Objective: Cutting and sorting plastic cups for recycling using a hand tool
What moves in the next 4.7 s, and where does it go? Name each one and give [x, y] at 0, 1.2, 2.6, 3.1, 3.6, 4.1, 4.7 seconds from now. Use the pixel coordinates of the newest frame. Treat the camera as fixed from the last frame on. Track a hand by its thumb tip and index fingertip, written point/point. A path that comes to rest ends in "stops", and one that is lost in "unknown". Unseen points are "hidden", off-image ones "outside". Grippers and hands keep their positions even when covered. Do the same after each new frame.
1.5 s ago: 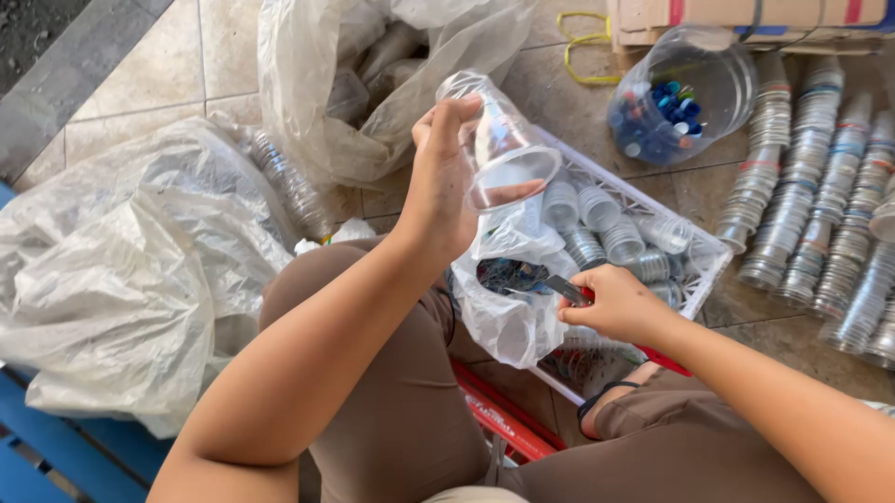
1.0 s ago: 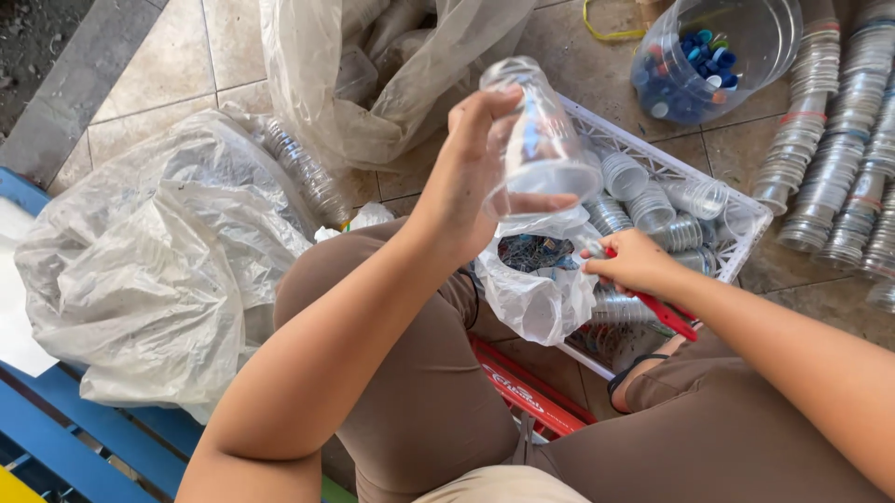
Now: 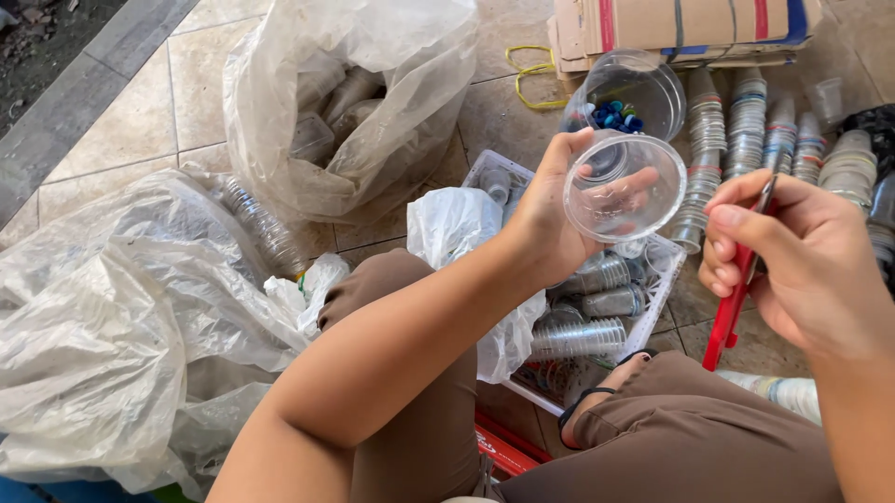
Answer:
red utility knife: [736, 277] [745, 257] [810, 224] [715, 236] [712, 273] [703, 286] [694, 245]
clear plastic cup: [621, 182] [642, 183] [716, 149] [673, 188] [668, 206] stops
left hand: [579, 137]/[624, 155] [612, 129]/[640, 133] [653, 203]/[646, 153] [631, 202]/[627, 158] [635, 214]/[627, 162] stops
right hand: [726, 213]/[720, 210] [696, 225]/[694, 227] [766, 197]/[769, 193] [721, 236]/[716, 226] [656, 243]/[663, 245] [648, 255]/[654, 250] [688, 240]/[691, 230]

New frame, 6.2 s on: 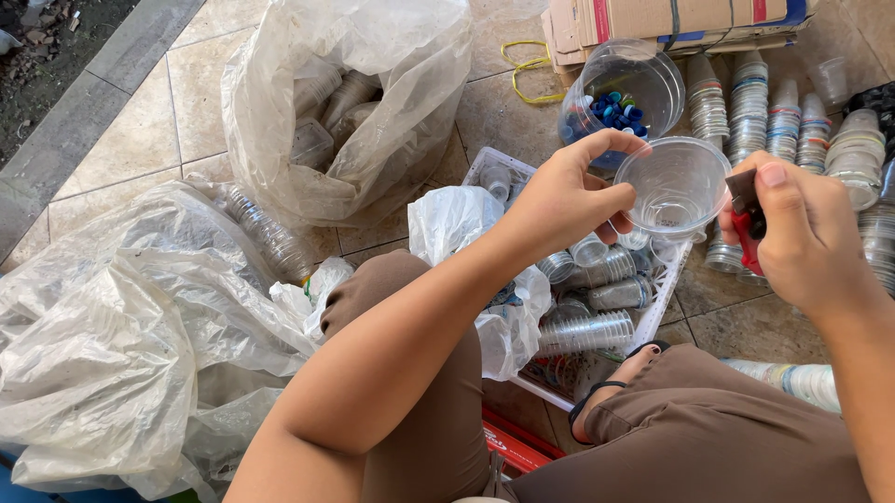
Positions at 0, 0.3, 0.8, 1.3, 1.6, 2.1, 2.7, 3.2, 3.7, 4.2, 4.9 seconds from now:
red utility knife: [748, 224] [743, 214] [719, 202] [740, 200] [739, 196] [734, 186] [730, 184] [726, 184] [720, 184] stops
clear plastic cup: [671, 190] [673, 191] [673, 190] [684, 201] [686, 198] [684, 190] [684, 190] [684, 186] [679, 177] [684, 184] [680, 168]
left hand: [625, 201]/[648, 155] [623, 203]/[647, 160] [629, 197]/[648, 160] [633, 208]/[656, 169] [632, 204]/[651, 169] [632, 197]/[649, 162] [632, 196]/[646, 165] [636, 195]/[646, 162] [630, 185]/[640, 153] [641, 196]/[650, 164] [636, 185]/[638, 162]
right hand: [767, 165]/[725, 206] [758, 169]/[738, 189] [736, 180]/[739, 195] [765, 162]/[762, 182] [764, 164]/[761, 178] [758, 164]/[756, 179] [754, 163]/[756, 180] [753, 162]/[758, 175] [748, 162]/[756, 175] stops

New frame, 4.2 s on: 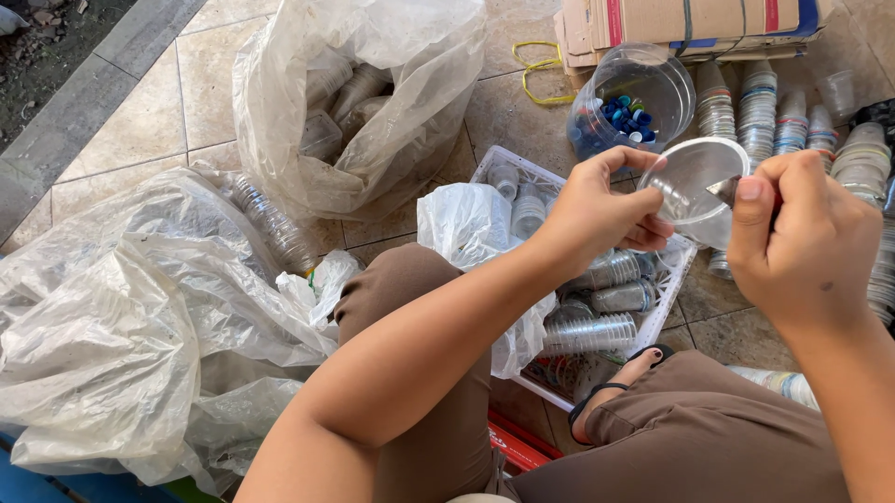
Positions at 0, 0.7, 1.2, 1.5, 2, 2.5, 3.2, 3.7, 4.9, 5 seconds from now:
red utility knife: [726, 193] [729, 191] [736, 181] [739, 182] [747, 173] [747, 173] [744, 172] [737, 172] [720, 180] [720, 179]
clear plastic cup: [698, 190] [694, 173] [697, 179] [700, 181] [703, 195] [689, 200] [691, 201] [683, 197] stops
left hand: [654, 201]/[664, 168] [649, 189]/[651, 166] [653, 194]/[651, 170] [656, 195]/[657, 162] [650, 180]/[651, 184] [650, 190]/[665, 150] [651, 197]/[658, 159] [647, 187]/[651, 154] [644, 204]/[654, 168] [639, 201]/[648, 164]
right hand: [756, 171]/[764, 187] [761, 168]/[768, 182] [766, 158]/[779, 177] [767, 160]/[776, 178] [776, 157]/[780, 179] [774, 167]/[767, 184] [768, 163]/[764, 181] [762, 164]/[761, 181] [744, 169]/[746, 188] [745, 169]/[746, 189]

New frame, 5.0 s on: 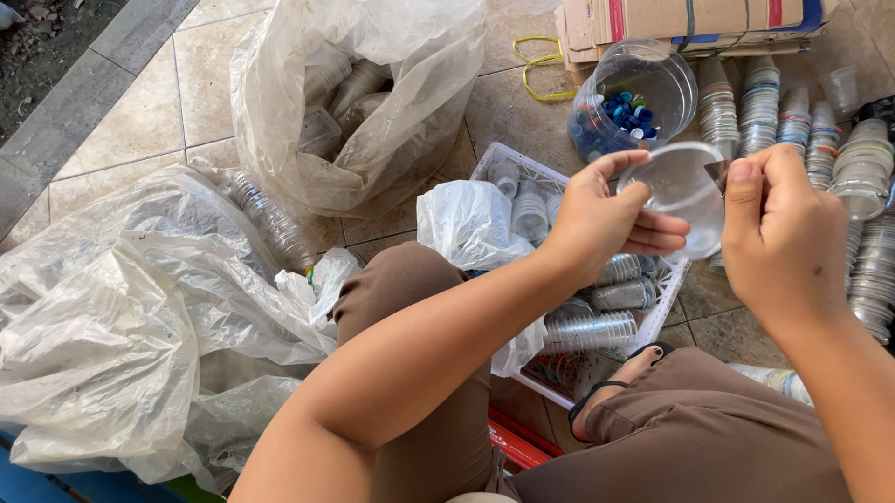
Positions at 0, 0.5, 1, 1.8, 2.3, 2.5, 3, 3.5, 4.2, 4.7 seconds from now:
red utility knife: [719, 175] [712, 177] [700, 184] [765, 240] [772, 233] [772, 239] [740, 225] [699, 277] [602, 318] [645, 291]
clear plastic cup: [680, 197] [678, 193] [663, 176] [680, 147] [685, 159] [678, 184] [651, 229] [532, 197] [525, 250] [551, 219]
left hand: [637, 197]/[646, 159] [643, 202]/[645, 159] [632, 188]/[625, 152] [648, 177]/[630, 121] [653, 193]/[646, 138] [658, 213]/[634, 169] [629, 201]/[635, 195] [504, 186]/[509, 165] [508, 232]/[514, 219] [519, 217]/[531, 204]
right hand: [744, 164]/[744, 184] [735, 165]/[740, 189] [720, 172]/[727, 191] [726, 192]/[733, 185] [736, 186]/[739, 191] [730, 208]/[734, 208] [704, 215]/[704, 218] [645, 226]/[648, 230] [548, 314]/[542, 287] [603, 214]/[594, 229]

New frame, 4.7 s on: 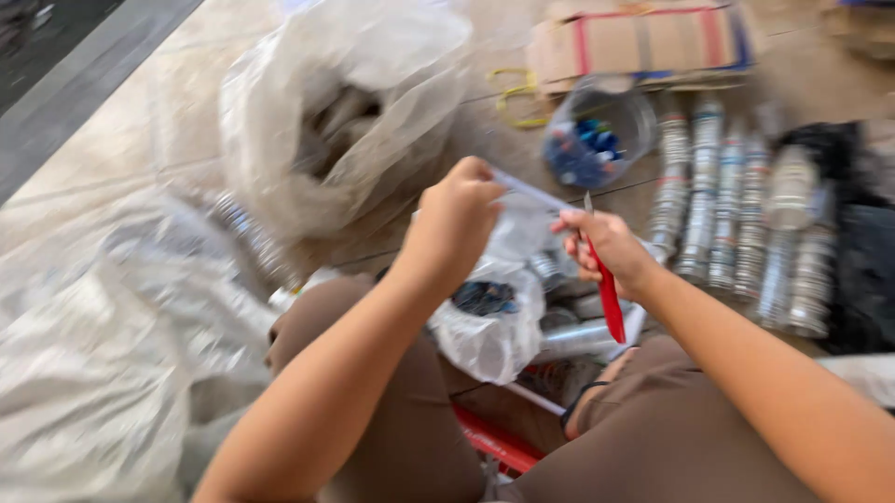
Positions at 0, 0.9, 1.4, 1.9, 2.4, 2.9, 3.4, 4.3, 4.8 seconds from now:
red utility knife: [604, 277] outside outside outside outside [871, 404] [850, 380] [789, 443] [783, 473]
clear plastic cup: [522, 217] outside outside outside hidden hidden hidden hidden hidden
left hand: [497, 212]/[507, 201] outside [486, 285]/[493, 276] [369, 294]/[391, 293] [379, 326]/[388, 311] [362, 285]/[368, 250] [361, 277]/[373, 237] [363, 277]/[374, 245] [388, 260]/[397, 242]
right hand: [564, 212]/[557, 227] outside outside outside outside [888, 339]/outside [842, 336]/outside [734, 399]/[734, 379] [726, 443]/[729, 410]

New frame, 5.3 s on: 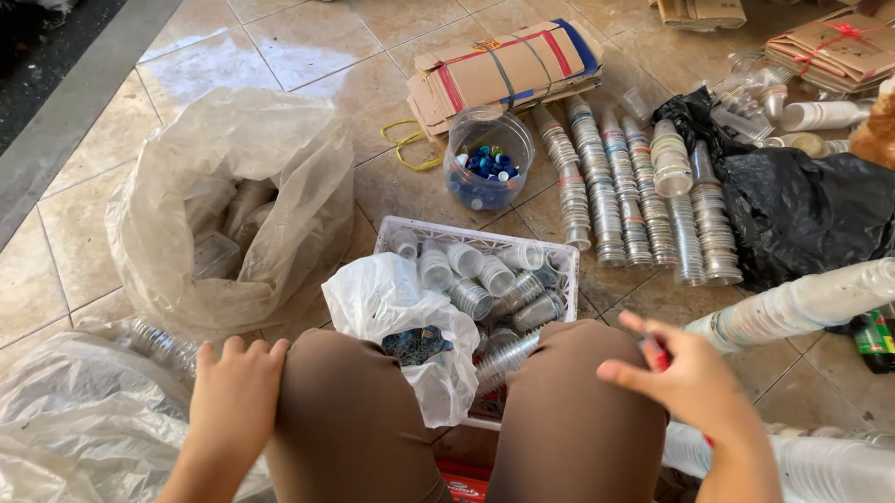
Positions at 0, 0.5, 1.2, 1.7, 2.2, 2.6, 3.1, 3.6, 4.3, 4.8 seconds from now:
red utility knife: [661, 363] [738, 306] [776, 303] [716, 293] [647, 187] [507, 216] [474, 272] [487, 258] [597, 202] [604, 187]
clear plastic cup: hidden hidden hidden hidden hidden hidden hidden [483, 256] [527, 221] [526, 190]
left hand: [261, 382]/[270, 342] [271, 358]/[265, 360] [283, 353]/[273, 325] unknown
right hand: [605, 372]/[622, 322] [732, 256]/[724, 227] [763, 265]/[810, 239] [706, 270]/[717, 226] [597, 179]/[591, 135] [506, 225]/[503, 219] [473, 281]/[473, 268] [486, 271]/[480, 254] [562, 222]/[569, 213] [566, 210]/[572, 198]

